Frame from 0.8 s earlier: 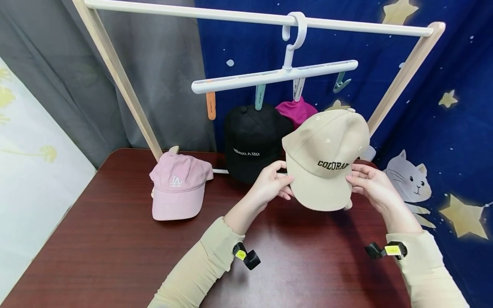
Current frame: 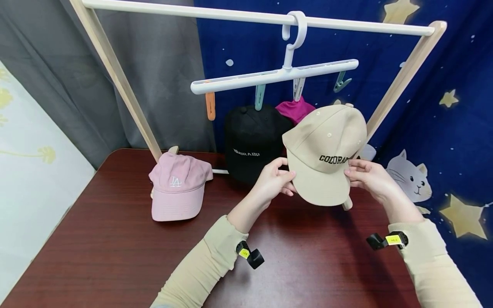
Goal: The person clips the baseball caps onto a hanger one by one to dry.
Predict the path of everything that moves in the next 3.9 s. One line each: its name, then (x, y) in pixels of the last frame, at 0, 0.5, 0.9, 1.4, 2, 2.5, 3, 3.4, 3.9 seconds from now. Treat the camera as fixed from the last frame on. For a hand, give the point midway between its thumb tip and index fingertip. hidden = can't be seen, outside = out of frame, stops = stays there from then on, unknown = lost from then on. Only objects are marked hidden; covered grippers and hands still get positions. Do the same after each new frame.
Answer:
beige Colorado baseball cap: (324, 152) (323, 152) (321, 151) (321, 153) (320, 155) (320, 155) (318, 156) stops
right hand: (342, 167) (343, 165) (348, 155) (370, 116) (365, 91) (359, 78) (353, 77) (351, 78) (351, 82)

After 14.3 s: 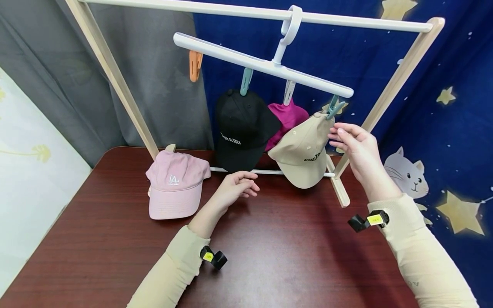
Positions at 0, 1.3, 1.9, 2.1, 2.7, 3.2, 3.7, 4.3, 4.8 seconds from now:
left hand: (251, 180) (192, 171) (165, 168) (154, 167) (133, 168) (125, 172) (126, 177) (133, 181) (138, 184)
right hand: (333, 127) (300, 148) (282, 159) (273, 162) (250, 168) (232, 175) (222, 180) (211, 188) (208, 191)

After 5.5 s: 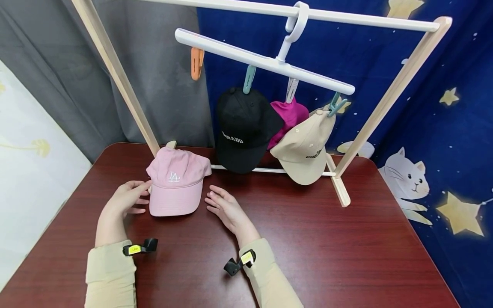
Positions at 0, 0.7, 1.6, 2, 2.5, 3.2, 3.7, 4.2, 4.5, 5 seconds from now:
light pink LA baseball cap: (176, 181) (178, 181) (178, 181) (178, 182) (178, 182) (181, 185) stops
left hand: (142, 183) (150, 188) (152, 190) (152, 191) (153, 191) (157, 196) (158, 199) (158, 199) (158, 198) (156, 196)
right hand: (205, 191) (204, 193) (204, 194) (205, 195) stops

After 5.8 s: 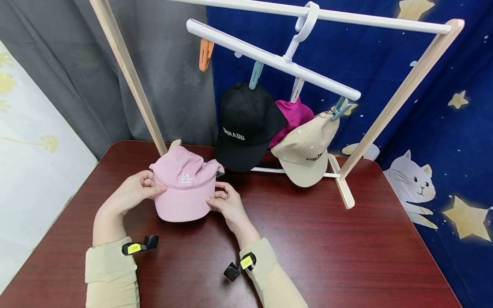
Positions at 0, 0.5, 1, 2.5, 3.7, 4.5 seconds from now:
light pink LA baseball cap: (185, 182) (181, 183) (177, 184) (182, 169) (187, 157) (187, 145)
left hand: (155, 186) (149, 188) (146, 190) (152, 174) (156, 162) (154, 149)
right hand: (204, 193) (200, 193) (196, 194) (203, 179) (209, 166) (210, 156)

